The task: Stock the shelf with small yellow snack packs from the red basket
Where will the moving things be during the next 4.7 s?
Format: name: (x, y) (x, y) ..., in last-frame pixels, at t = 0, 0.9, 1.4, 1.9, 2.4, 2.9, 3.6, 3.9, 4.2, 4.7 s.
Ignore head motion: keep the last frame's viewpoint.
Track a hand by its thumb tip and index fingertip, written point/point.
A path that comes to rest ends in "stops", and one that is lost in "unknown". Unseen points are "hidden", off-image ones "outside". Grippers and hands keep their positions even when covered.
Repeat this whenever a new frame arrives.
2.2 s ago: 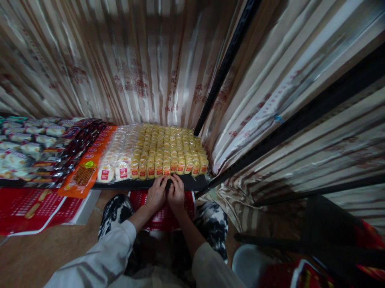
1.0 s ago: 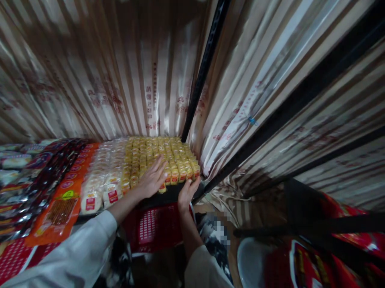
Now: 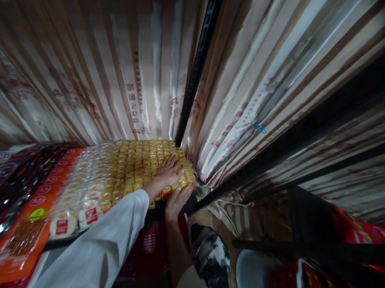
left hand: (183, 170)/(180, 161) (172, 172)/(176, 172) (160, 223)/(167, 211) (161, 217)/(166, 200) (162, 218)/(167, 201) (161, 218)/(166, 202) (149, 224)/(156, 208) stops
right hand: (180, 189)/(191, 183) (187, 191)/(194, 180) (147, 160)/(148, 152) (144, 162)/(146, 154) (143, 165)/(146, 155) (143, 164)/(146, 155) (125, 169)/(129, 160) (125, 170)/(129, 161) unknown

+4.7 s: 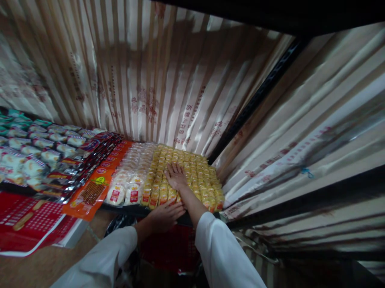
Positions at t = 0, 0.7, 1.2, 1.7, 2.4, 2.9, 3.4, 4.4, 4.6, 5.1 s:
left hand: (178, 223)/(186, 212) (164, 223)/(173, 214) (164, 222)/(172, 211) (164, 221)/(173, 211) (163, 221)/(173, 211) (163, 221)/(173, 211) (163, 221)/(173, 209) (154, 222)/(165, 211) (133, 216)/(143, 202) (113, 198)/(110, 182)
right hand: (166, 170)/(168, 164) (155, 173)/(157, 164) unknown

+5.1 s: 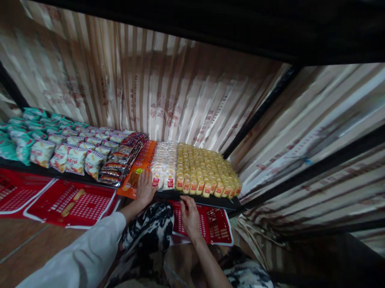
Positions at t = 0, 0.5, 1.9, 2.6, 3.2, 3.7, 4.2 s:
white round snack pack with red label: (156, 181) (156, 181) (157, 179) (156, 179) (160, 181) (163, 181) (164, 181)
left hand: (156, 185)/(152, 173) (157, 184)/(153, 172) (158, 183)/(153, 172) (150, 165)/(151, 161) (155, 164)/(153, 160) (158, 165)/(153, 160) (160, 164)/(157, 159)
right hand: (184, 202)/(180, 198) (171, 193)/(167, 189) (163, 185)/(161, 175) (159, 182)/(156, 173) (174, 172)/(176, 163) (179, 171)/(183, 163) (179, 171)/(183, 164)

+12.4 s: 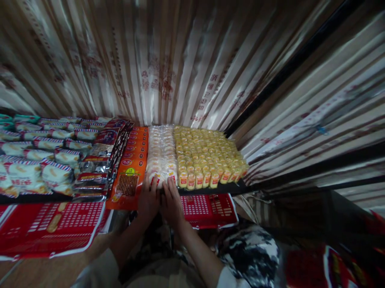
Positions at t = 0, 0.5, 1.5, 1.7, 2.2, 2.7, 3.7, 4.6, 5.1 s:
left hand: (158, 189)/(157, 177) (158, 183)/(153, 172) (160, 184)/(154, 172) (160, 184)/(154, 172) (159, 184)/(154, 173) (160, 185)/(153, 173) (155, 183)/(148, 171) (169, 185)/(168, 172) (187, 198)/(191, 188)
right hand: (164, 196)/(163, 182) (166, 196)/(165, 182) (173, 166)/(170, 165) (172, 165)/(171, 164) (170, 166)/(169, 167) (172, 167)/(170, 167) (161, 185)/(154, 178) (193, 191)/(197, 180) unknown

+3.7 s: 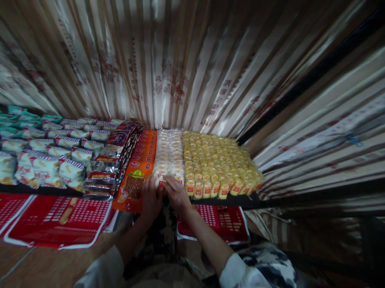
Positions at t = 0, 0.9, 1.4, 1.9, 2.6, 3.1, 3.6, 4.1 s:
left hand: (160, 187)/(154, 175) (175, 191)/(175, 177) (193, 207)/(197, 197) (193, 206)/(198, 196) (193, 205)/(198, 196) (191, 201)/(195, 190) (195, 182)/(191, 168) (195, 182)/(193, 168)
right hand: (166, 190)/(160, 182) (200, 200)/(205, 189) unknown

